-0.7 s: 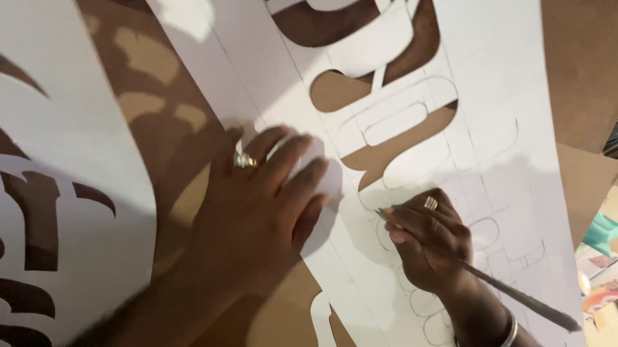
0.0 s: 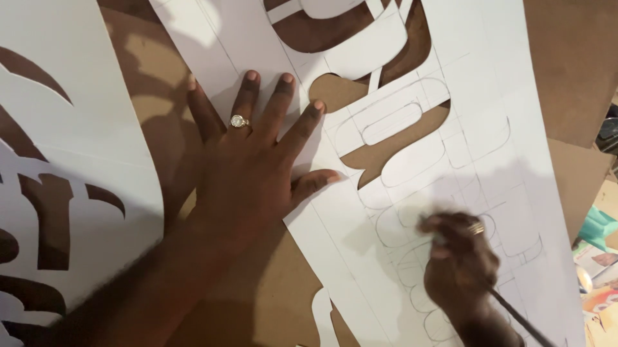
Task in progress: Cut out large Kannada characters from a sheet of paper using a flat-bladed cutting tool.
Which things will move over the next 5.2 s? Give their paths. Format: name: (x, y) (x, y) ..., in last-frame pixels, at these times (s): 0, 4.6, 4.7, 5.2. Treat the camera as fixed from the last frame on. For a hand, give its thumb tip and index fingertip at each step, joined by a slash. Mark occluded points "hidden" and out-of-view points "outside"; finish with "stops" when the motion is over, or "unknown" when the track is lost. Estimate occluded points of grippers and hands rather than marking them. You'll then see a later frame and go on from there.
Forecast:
flat-bladed metal cutting tool: (494, 293) hidden outside (588, 282)
large white paper stencil sheet: (381, 145) (364, 141) (362, 143) (355, 143)
left hand: (337, 181)/(316, 105) (412, 233)/(460, 184) (408, 235)/(449, 185) (443, 210)/(485, 168)

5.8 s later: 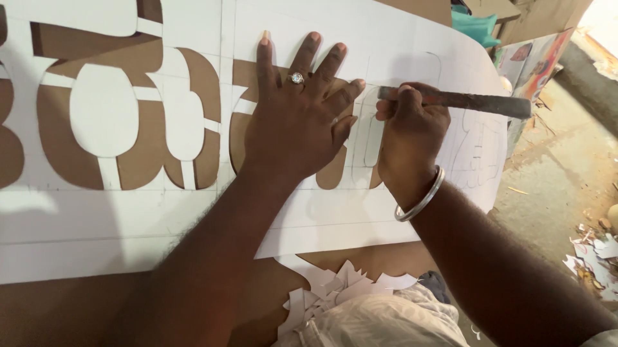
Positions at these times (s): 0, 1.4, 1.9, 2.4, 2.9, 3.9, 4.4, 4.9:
flat-bladed metal cutting tool: (454, 100) (451, 95) (447, 95) (445, 92) (445, 88) (438, 96) (432, 112) (424, 130)
right hand: (406, 90)/(397, 87) (398, 93)/(389, 89) (392, 95)/(382, 96) (391, 93)/(380, 95) (387, 94)/(380, 95) (375, 109)/(370, 113) (372, 128)/(366, 129) (368, 145)/(360, 149)

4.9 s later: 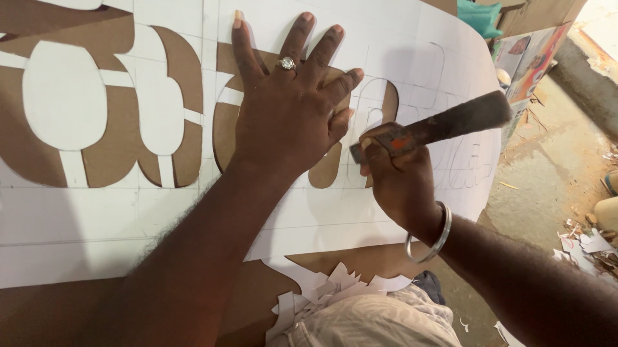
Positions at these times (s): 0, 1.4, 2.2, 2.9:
flat-bladed metal cutting tool: (431, 129) (416, 161) (405, 182) (410, 176)
right hand: (370, 142)/(362, 146) (363, 176)/(357, 176) (362, 192)/(359, 188) (371, 198)/(365, 194)

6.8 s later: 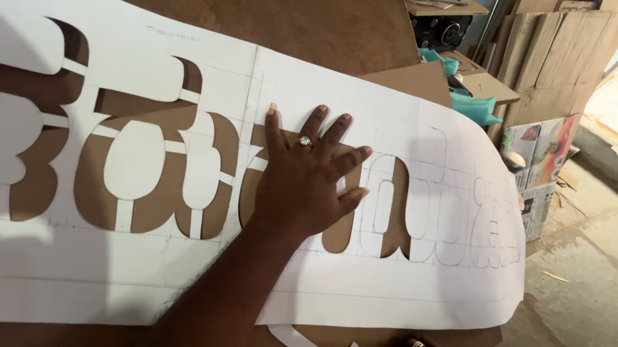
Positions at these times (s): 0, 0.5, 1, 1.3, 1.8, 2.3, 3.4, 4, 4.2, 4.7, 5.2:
flat-bladed metal cutting tool: hidden hidden hidden (497, 214) (464, 206) (463, 204) (460, 199) stops

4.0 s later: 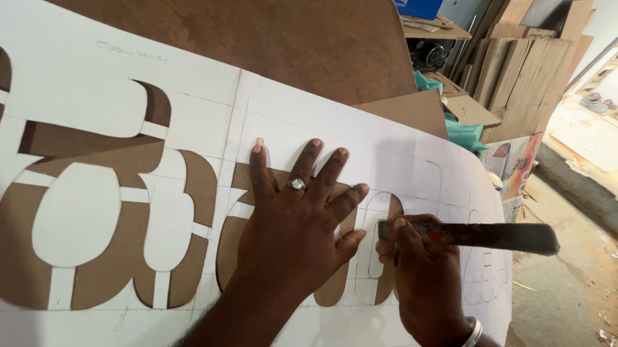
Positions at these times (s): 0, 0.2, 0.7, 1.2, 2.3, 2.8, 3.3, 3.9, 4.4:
flat-bladed metal cutting tool: (467, 235) (467, 234) (465, 234) (463, 235) (454, 254) (451, 262) (446, 274) (455, 275) (462, 284)
right hand: (403, 221)/(391, 227) (398, 222)/(389, 229) (395, 227)/(389, 231) (391, 242)/(387, 240) (388, 261)/(383, 262) (386, 269)/(381, 270) (386, 281)/(381, 278) (389, 287)/(383, 282) (390, 277)/(387, 275)

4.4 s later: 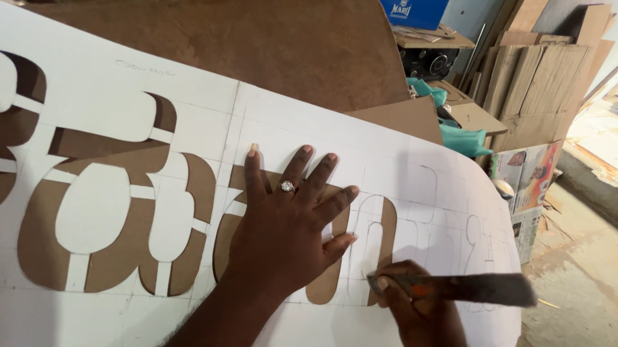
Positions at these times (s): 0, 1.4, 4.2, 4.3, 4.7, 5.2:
flat-bladed metal cutting tool: (451, 287) (479, 250) hidden hidden hidden (488, 305)
large white paper stencil sheet: (257, 246) (257, 246) (287, 185) (276, 181) (268, 193) (237, 221)
narrow white paper cutout strip: (358, 251) (422, 245) hidden hidden hidden hidden
left hand: (353, 237)/(352, 189) (377, 225)/(378, 210) (310, 263)/(284, 219) (298, 246)/(263, 207) (329, 260)/(328, 207) (298, 309)/(299, 247)
right hand: (380, 279)/(379, 278) (416, 237)/(407, 232) unknown

